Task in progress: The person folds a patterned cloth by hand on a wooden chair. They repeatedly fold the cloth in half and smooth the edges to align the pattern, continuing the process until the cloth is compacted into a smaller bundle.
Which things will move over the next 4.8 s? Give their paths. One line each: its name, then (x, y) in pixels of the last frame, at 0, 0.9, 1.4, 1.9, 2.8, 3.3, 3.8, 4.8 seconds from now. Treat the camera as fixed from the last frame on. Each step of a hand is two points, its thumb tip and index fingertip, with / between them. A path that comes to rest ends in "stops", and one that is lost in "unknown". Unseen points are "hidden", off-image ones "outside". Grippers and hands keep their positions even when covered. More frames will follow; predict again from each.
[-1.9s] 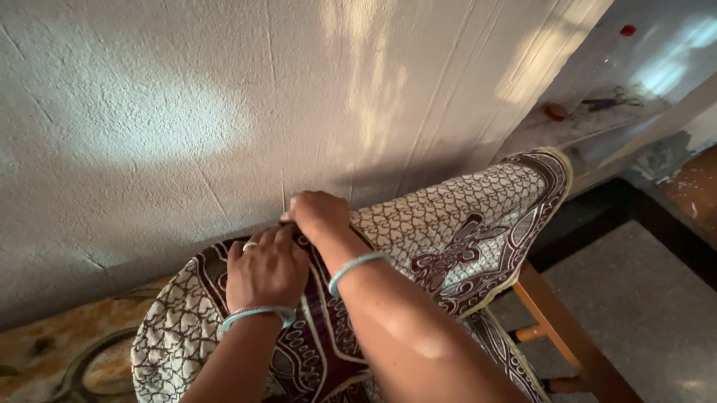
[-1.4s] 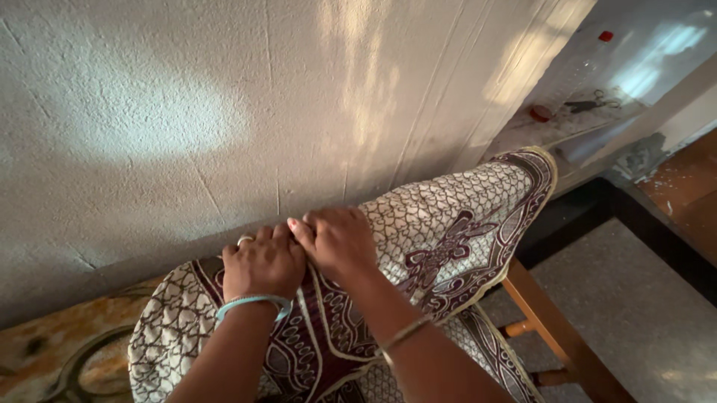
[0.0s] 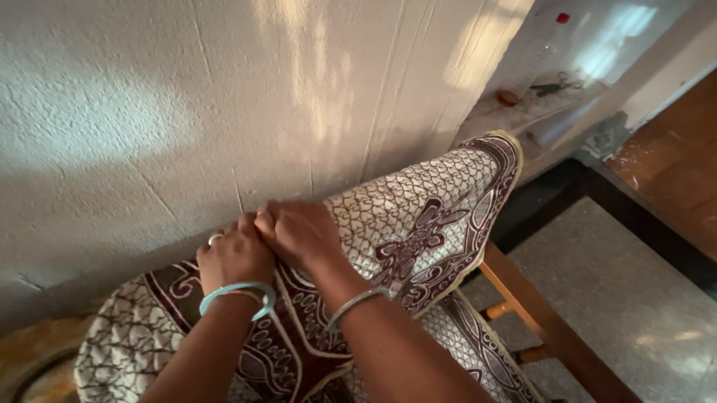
maroon and cream patterned cloth with yellow trim: (319, 285) (329, 281) (333, 281) (332, 272) (334, 270) (344, 257) (344, 255) (360, 255)
left hand: (255, 234)/(250, 229) (282, 229)/(270, 228) (291, 234)/(279, 230) (294, 234)/(276, 225) (344, 199)/(333, 184) (344, 185)/(340, 183) (344, 189)/(337, 188) (337, 191)/(328, 190)
right hand: (258, 208)/(272, 219) (289, 218)/(300, 226) (318, 215)/(330, 210) (315, 214)/(327, 213) (360, 179)/(357, 146) (361, 180)/(357, 141) (366, 174)/(370, 135) (359, 175)/(361, 138)

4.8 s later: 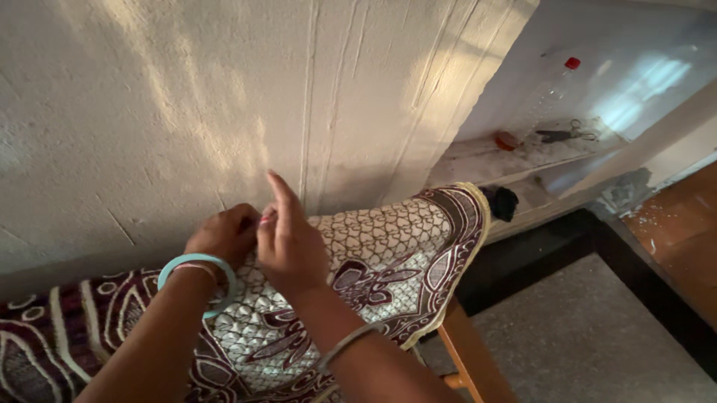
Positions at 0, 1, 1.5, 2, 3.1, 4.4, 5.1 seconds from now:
maroon and cream patterned cloth with yellow trim: (263, 311) (286, 306) (286, 303) (289, 307) (332, 279) (313, 283) (324, 277)
left hand: (262, 225)/(256, 221) (265, 240)/(252, 248) (261, 240)/(252, 246) (264, 237)/(255, 246) (340, 233)/(317, 227) (339, 235)/(312, 228) (341, 228)/(315, 225)
right hand: (269, 218)/(277, 174) (294, 223)/(326, 248) (295, 226)/(313, 245) (319, 227)/(340, 235) (369, 214)/(388, 229) (410, 196)/(427, 212) (428, 185)/(429, 192)

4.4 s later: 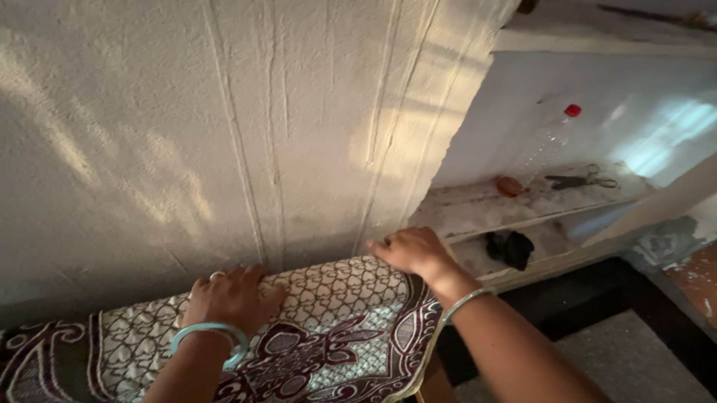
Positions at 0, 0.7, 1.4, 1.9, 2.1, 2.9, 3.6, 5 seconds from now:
maroon and cream patterned cloth with yellow trim: (252, 338) (264, 331) (270, 330) (273, 329) (275, 327) (280, 339) (274, 316) (287, 325)
left hand: (278, 286)/(257, 276) (279, 277)/(257, 274) (273, 276)/(257, 270) (271, 276)/(255, 269) (271, 276)/(255, 270) (272, 278)/(256, 271) (303, 312)/(279, 259) (304, 314)/(276, 260)
right hand: (371, 242)/(395, 259) (394, 229)/(398, 237) (392, 224)/(405, 227) (400, 222)/(404, 226) (398, 220)/(403, 225) (318, 262)/(331, 250) (367, 257)/(371, 243) (284, 264)/(292, 259)

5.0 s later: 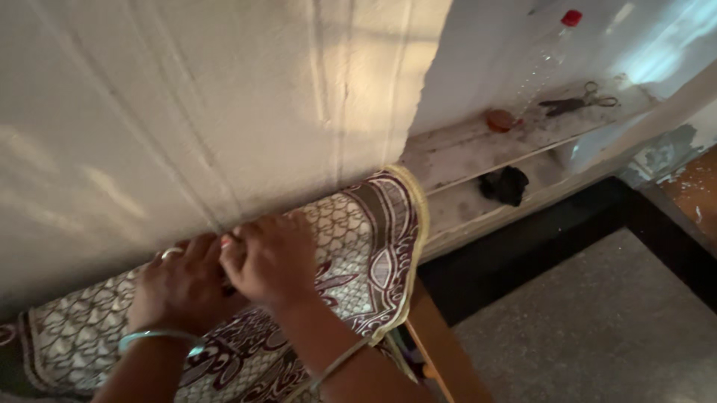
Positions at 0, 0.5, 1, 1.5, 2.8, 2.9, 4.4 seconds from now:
maroon and cream patterned cloth with yellow trim: (241, 308) (165, 343) (137, 361) (128, 361) (192, 329) (191, 323) (202, 328)
left hand: (260, 293)/(221, 236) (214, 316)/(184, 249) (111, 358)/(72, 282) (113, 360)/(67, 283) (204, 298)/(205, 240) (207, 297)/(205, 241) (198, 285)/(242, 261)
right hand: (226, 241)/(239, 234) (223, 251)/(243, 233) (224, 251)/(227, 234) (136, 298)/(131, 272) (346, 222)/(361, 196) (365, 220)/(396, 195) (245, 331)/(275, 320)

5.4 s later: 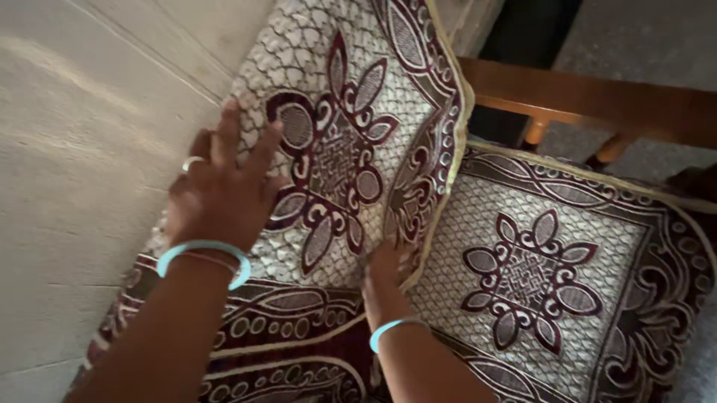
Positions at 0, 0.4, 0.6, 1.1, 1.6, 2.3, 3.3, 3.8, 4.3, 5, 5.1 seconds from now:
maroon and cream patterned cloth with yellow trim: (291, 218) (292, 211) (293, 210) (303, 194) (304, 194) (306, 194) (250, 255) (222, 281) (226, 311) (181, 360) (182, 352)
left hand: (282, 178)/(278, 125) (277, 176)/(277, 128) (278, 177)/(275, 131) (278, 179)/(275, 135) (271, 174)/(271, 133) (270, 184)/(241, 122) (188, 296)/(131, 259) (188, 300)/(133, 264) (181, 306)/(122, 272) (111, 397)/(64, 338) (112, 397)/(62, 340)
right hand: (377, 230)/(388, 220) (308, 166)/(324, 137) (372, 183)/(386, 171) (356, 132)/(390, 108) (389, 163)/(403, 162) (209, 107)/(210, 94) (199, 95)/(221, 104) (187, 108)/(206, 107) (76, 273)/(131, 258) (50, 286)/(85, 275) (56, 301)/(99, 291)

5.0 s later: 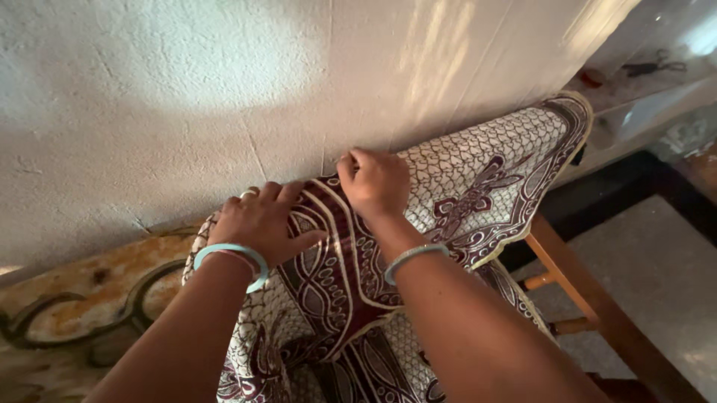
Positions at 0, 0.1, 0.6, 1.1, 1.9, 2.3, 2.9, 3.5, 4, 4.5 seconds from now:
maroon and cream patterned cloth with yellow trim: (375, 246) (377, 242) (372, 245) (353, 252) (365, 247) (360, 251) (330, 260) (309, 261) (323, 258) (322, 259)
left hand: (325, 236)/(295, 180) (324, 237)/(295, 180) (308, 232)/(284, 180) (242, 210)/(222, 206) (243, 213)/(230, 220) (228, 230)/(228, 233) (179, 301)/(175, 283) (101, 245)/(79, 239) (117, 271)/(106, 265) (94, 265)/(88, 267)
right hand: (343, 151)/(351, 159) (327, 159)/(338, 172) (283, 169)/(301, 177) (286, 173)/(299, 169) (294, 179)/(305, 184) (297, 182)/(306, 193) (297, 180)/(305, 184) (298, 184)/(303, 164) (294, 185)/(304, 192) (291, 187)/(302, 192)

